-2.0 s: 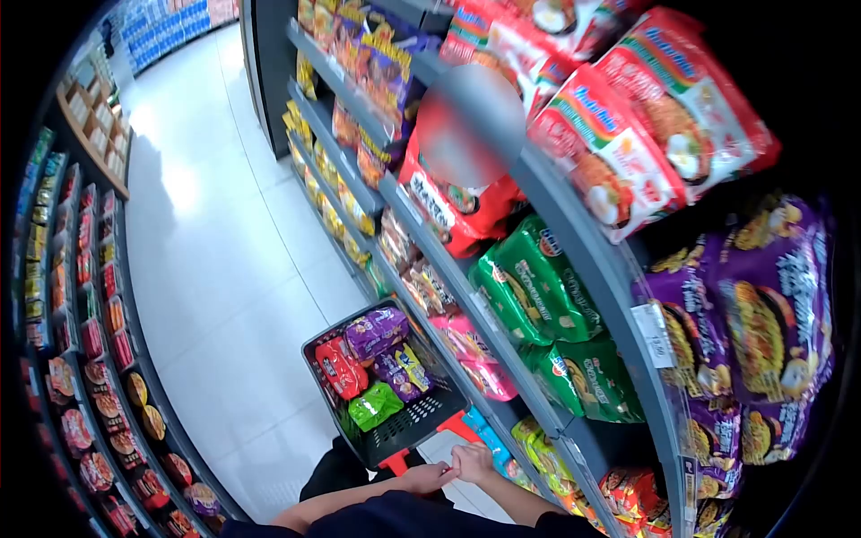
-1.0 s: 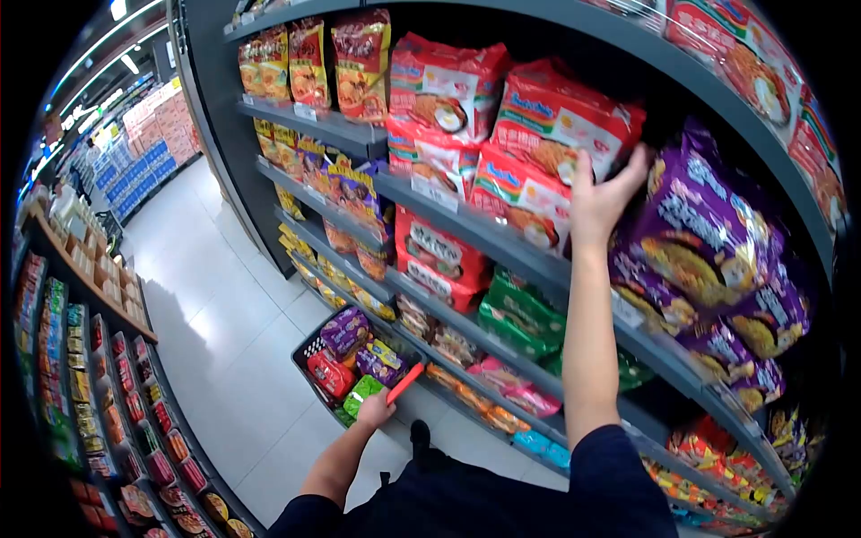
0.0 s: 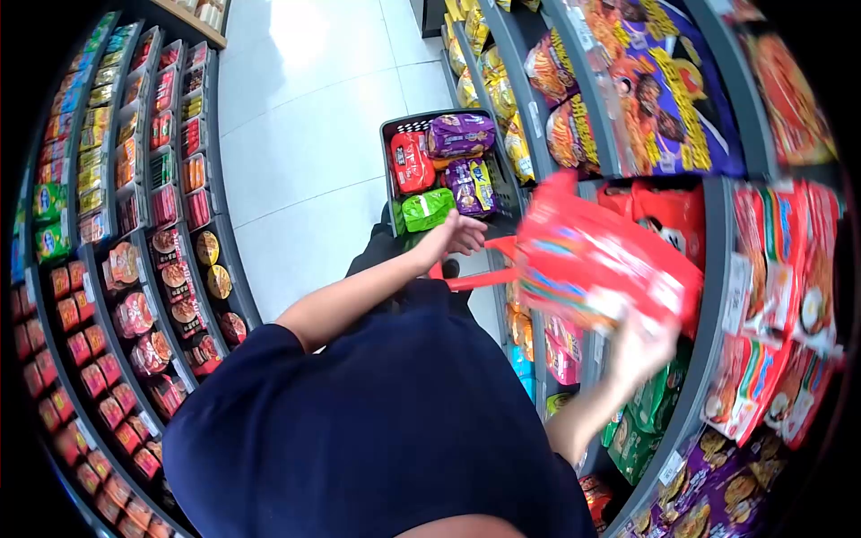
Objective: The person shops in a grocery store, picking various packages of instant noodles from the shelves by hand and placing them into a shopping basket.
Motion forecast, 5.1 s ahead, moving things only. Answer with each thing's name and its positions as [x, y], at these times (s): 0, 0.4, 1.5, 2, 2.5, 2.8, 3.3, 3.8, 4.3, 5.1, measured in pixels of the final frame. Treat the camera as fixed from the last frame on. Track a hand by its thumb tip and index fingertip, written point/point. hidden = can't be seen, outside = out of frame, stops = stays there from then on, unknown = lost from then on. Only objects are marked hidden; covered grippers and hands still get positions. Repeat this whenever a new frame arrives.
red Indomie noodle multipack: [603, 262] [421, 146] [412, 148] stops
red noodle multipack with white label: [666, 222] [666, 222] [666, 222] [680, 284] [634, 246] [505, 192] [434, 208] stops
dark green noodle multipack: [659, 390] [659, 390] [659, 390] [659, 390] [659, 390] [659, 390] [659, 390] [659, 390] [659, 390] [602, 368]
left hand: [452, 211]/[481, 227] [403, 132]/[403, 131] [525, 152]/[536, 151] [651, 231]/[669, 198] [607, 222]/[607, 183] [456, 179]/[457, 177] [423, 235]/[426, 233] [415, 246]/[418, 247] [499, 205]/[501, 204] [576, 360]/[606, 319]
right hand: [629, 303]/[655, 294] [424, 163]/[443, 159] [623, 218]/[646, 211] [689, 331]/[698, 335] [600, 323]/[627, 335] [546, 232]/[575, 227] [457, 219]/[462, 207] [507, 232]/[515, 217] [616, 400]/[626, 401] [589, 404]/[604, 407]

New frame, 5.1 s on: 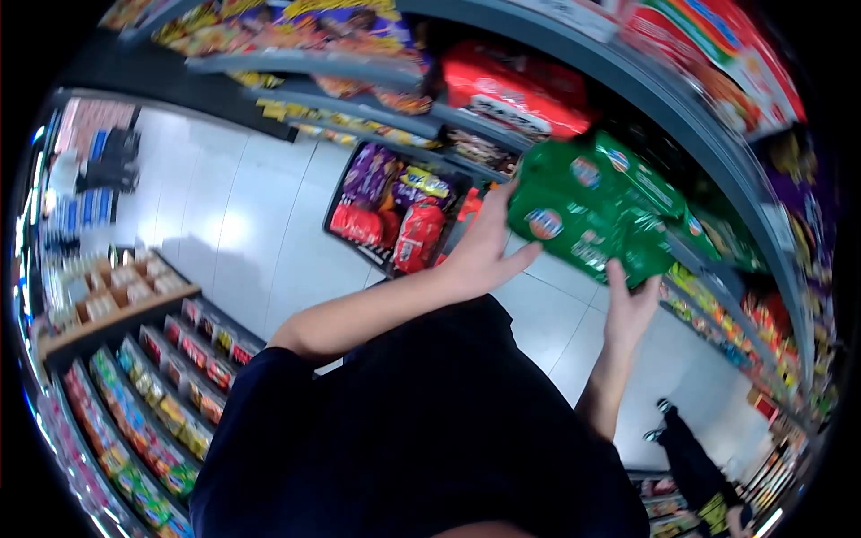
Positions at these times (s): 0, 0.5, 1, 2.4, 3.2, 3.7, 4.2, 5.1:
black shopping basket with red handle: [401, 208] [401, 208] [401, 208] [401, 208] [345, 202] [321, 222] [323, 211] [317, 221]
dark green noodle multipack: [585, 215] [383, 171] [238, 197] stops
left hand: [530, 243]/[514, 181] [364, 184]/[360, 177] [379, 238]/[386, 237] [375, 284]/[385, 273] [364, 273]/[367, 262] [282, 311]/[288, 300] [276, 292]/[282, 292] [235, 222]/[242, 225]
right hand: [613, 258]/[637, 242] [423, 189]/[436, 183] [440, 224]/[441, 207] [423, 248]/[417, 244] [341, 254]/[350, 250] [290, 297]/[309, 301] [283, 286]/[294, 289] [249, 250]/[254, 254]

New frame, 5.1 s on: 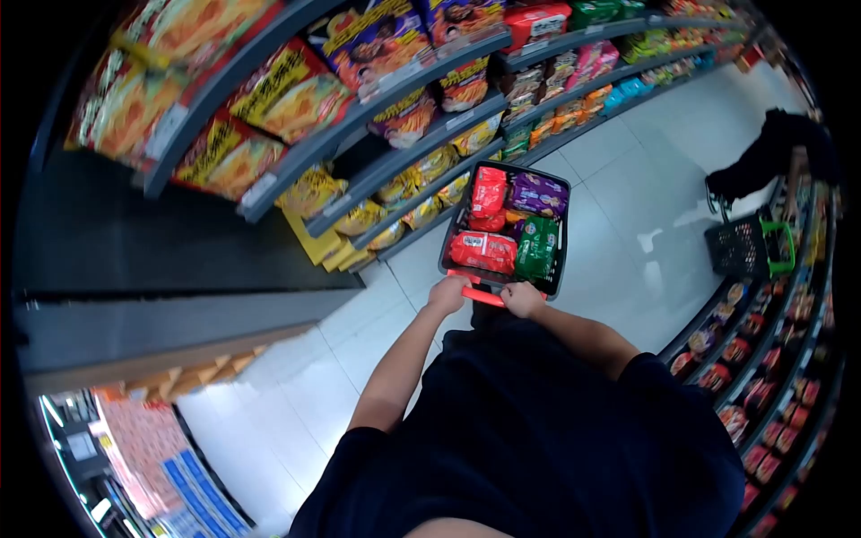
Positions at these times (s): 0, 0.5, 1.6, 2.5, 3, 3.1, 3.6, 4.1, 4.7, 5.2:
black shopping basket with red handle: [509, 229] [526, 210] [466, 220] [487, 201] [484, 200] [487, 202] [497, 204] stops
yellow and dark red luosifen bag: [188, 27] [188, 27] [188, 27] [188, 27] [189, 12] [196, 12] [187, 9] [229, 13] [475, 97] [579, 265]
left hand: [458, 294]/[468, 289] [464, 256]/[473, 236] [399, 253]/[411, 257] [215, 57]/[221, 42] [134, 59]/[111, 66] [143, 62]/[126, 64] [160, 49]/[157, 50] [166, 60]/[140, 49] [406, 69]/[417, 43] [461, 208]/[465, 206]
right hand: [505, 289]/[507, 295] [505, 254]/[505, 262] [428, 271]/[432, 277] [445, 237]/[446, 248] [445, 236]/[447, 245] [446, 239]/[450, 245] [409, 165]/[414, 162] [435, 154]/[440, 148] [466, 147]/[517, 115] [568, 271]/[578, 277]

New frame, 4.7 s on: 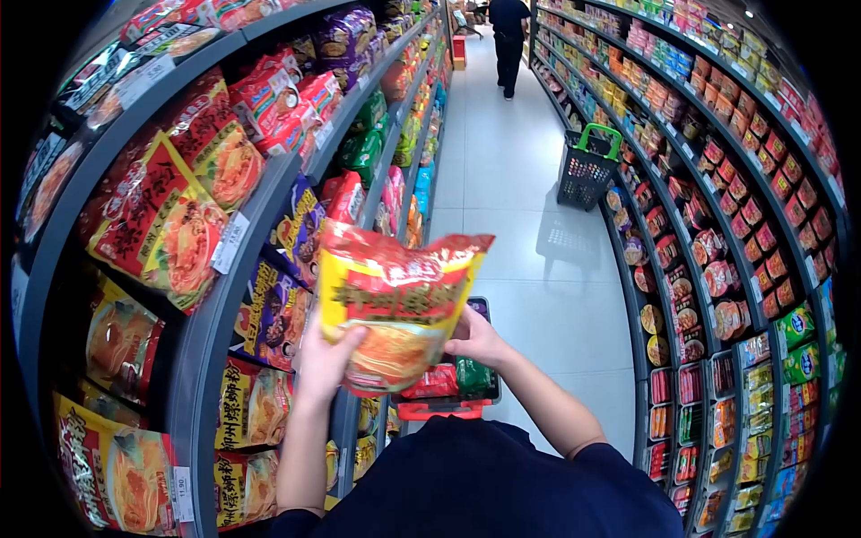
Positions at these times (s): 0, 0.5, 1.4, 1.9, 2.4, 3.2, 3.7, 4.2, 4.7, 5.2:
black shopping basket with red handle: [455, 366] [455, 366] [430, 350] [430, 353] [435, 354] [437, 363] [439, 365] [440, 362] stops
yellow and dark red luosifen bag: [394, 307] [532, 329] [441, 320] [451, 328] [446, 350] [470, 331] [472, 329] [461, 358] [474, 357] [438, 353]
left hand: [362, 328]/[346, 303] [435, 381]/[434, 377] [441, 406]/[432, 419] [444, 409]/[435, 423] [442, 409]/[433, 421] [443, 407]/[436, 416] [443, 406]/[434, 416] [442, 406]/[433, 416] [442, 406]/[434, 416] [433, 407]/[429, 413]
right hand: [442, 342]/[437, 295] [534, 338]/[541, 333] [436, 324]/[444, 326] [466, 348]/[478, 335] [462, 356]/[463, 351] [497, 308]/[487, 309] [505, 314]/[493, 313] [482, 348]/[481, 351] [501, 358]/[502, 354] [442, 351]/[440, 340]

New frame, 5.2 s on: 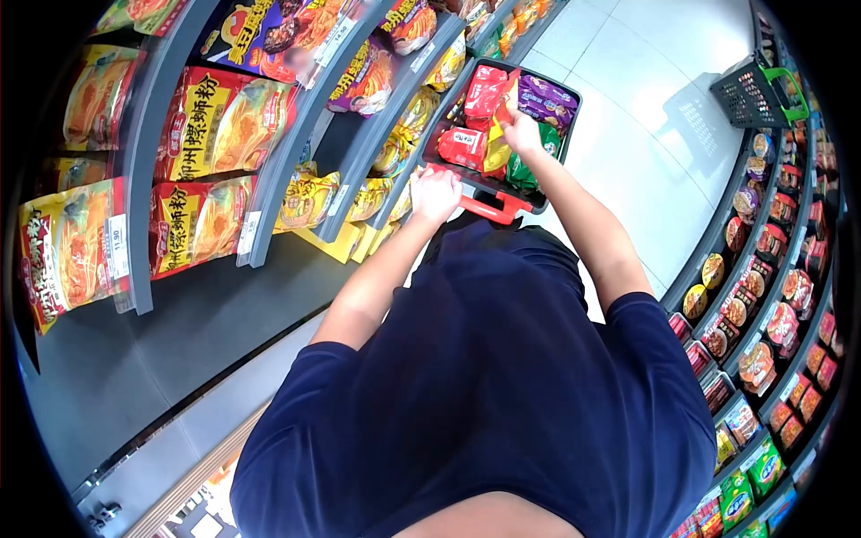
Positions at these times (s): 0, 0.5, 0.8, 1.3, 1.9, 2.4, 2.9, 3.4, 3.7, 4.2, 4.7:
red-edged yellow luosifen bag: [202, 225] [202, 225] [202, 225] [202, 225] [202, 225] [201, 226] [204, 223] [214, 223] [220, 220] [244, 234] [206, 254]
left hand: [456, 180]/[449, 184] [463, 215]/[456, 199] [461, 224]/[457, 203] [425, 252]/[427, 225] [268, 260]/[269, 252] [180, 260]/[178, 256] [187, 259]/[191, 249] [211, 270]/[212, 260] [217, 268]/[217, 260] [241, 282]/[228, 277] [205, 309]/[199, 308]
right hand: [504, 122]/[508, 109] [550, 181]/[548, 181] [510, 204]/[508, 205] [473, 237]/[478, 221] [472, 235]/[480, 230] stops

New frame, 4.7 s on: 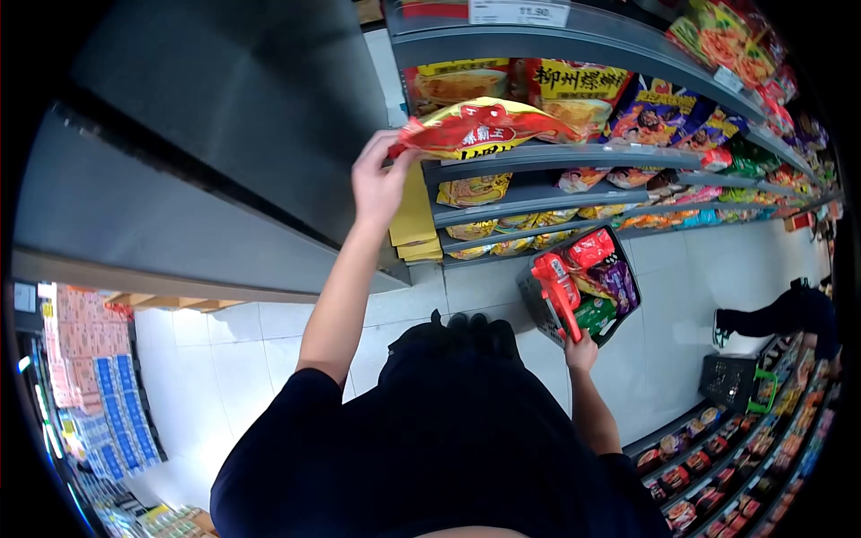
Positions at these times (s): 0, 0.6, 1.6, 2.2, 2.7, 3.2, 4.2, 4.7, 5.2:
red-edged yellow luosifen bag: [484, 132] [515, 285] [606, 319] [581, 324] [555, 289] [501, 265] [502, 269] [505, 280] [528, 215]
left hand: [417, 156]/[414, 146] [497, 273]/[497, 272] [619, 298]/[617, 299] [570, 278]/[567, 288] [541, 249]/[540, 250] [476, 228]/[478, 230] [477, 240]/[470, 249] [475, 256]/[476, 259] [506, 182]/[502, 183]
right hand: [569, 333]/[577, 337] [572, 336]/[577, 335] [644, 334]/[624, 324] [626, 330]/[601, 327] [596, 297]/[573, 300] [586, 268]/[581, 263] [580, 295]/[584, 288] [596, 304]/[596, 299] [574, 325]/[576, 315]

